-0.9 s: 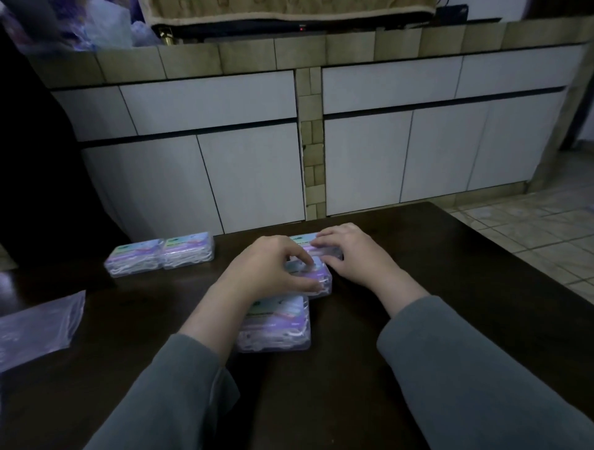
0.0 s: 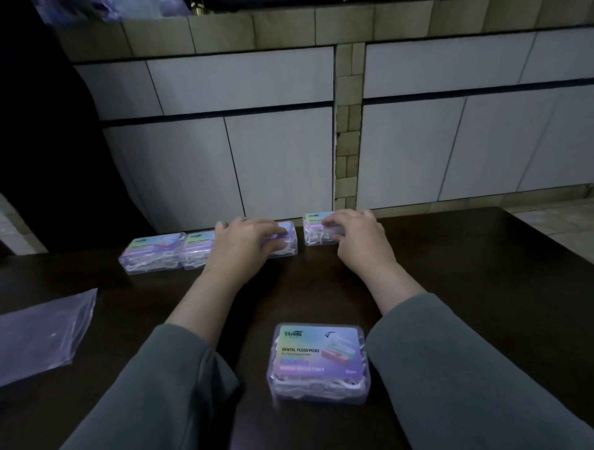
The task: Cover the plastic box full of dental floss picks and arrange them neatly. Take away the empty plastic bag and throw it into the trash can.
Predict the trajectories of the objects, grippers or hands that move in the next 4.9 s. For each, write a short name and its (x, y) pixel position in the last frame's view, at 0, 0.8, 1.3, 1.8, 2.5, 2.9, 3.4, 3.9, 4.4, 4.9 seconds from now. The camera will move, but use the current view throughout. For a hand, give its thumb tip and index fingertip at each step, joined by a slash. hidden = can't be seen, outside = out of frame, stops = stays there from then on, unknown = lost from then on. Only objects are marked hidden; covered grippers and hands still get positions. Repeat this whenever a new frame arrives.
plastic box of floss picks: (271, 239) (256, 241) stops
plastic box of floss picks: (325, 228) (306, 235) stops
plastic box of floss picks: (318, 360) (318, 360) (318, 360) (347, 325) (366, 256) (367, 236) (358, 230) (364, 231) stops
left hand: (284, 235)/(285, 228) (268, 242)/(267, 232) (279, 303)/(279, 281) (281, 305)/(280, 287) (281, 306)/(282, 289) (281, 305)/(283, 290) (282, 304)/(284, 289) (269, 309)/(271, 293) outside outside
right hand: (341, 235)/(326, 212) (315, 237)/(307, 217) (288, 306)/(293, 289) (336, 337)/(335, 293) (370, 262)/(366, 236) (366, 238)/(365, 219) (357, 230)/(354, 213) (275, 265)/(273, 253) (56, 344)/(61, 324) outside/(32, 331)

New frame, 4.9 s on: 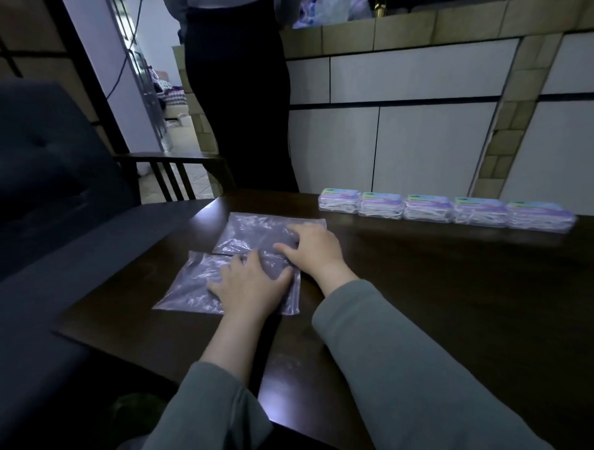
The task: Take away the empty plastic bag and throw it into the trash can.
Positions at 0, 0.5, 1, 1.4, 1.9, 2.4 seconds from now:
empty clear plastic bag: (269, 234) (283, 234) (289, 232) (280, 232) (129, 361) (139, 441)
empty clear plastic bag: (223, 283) (232, 279) (243, 277) (212, 299) (64, 422) outside
left hand: (290, 264)/(254, 247) (289, 268)/(250, 245) (264, 258)/(258, 250) (215, 274)/(214, 279) (42, 415)/(23, 441) outside
right hand: (276, 242)/(291, 227) (295, 252)/(284, 221) (305, 242)/(305, 240) (283, 246)/(287, 273) (104, 406)/(107, 414) outside

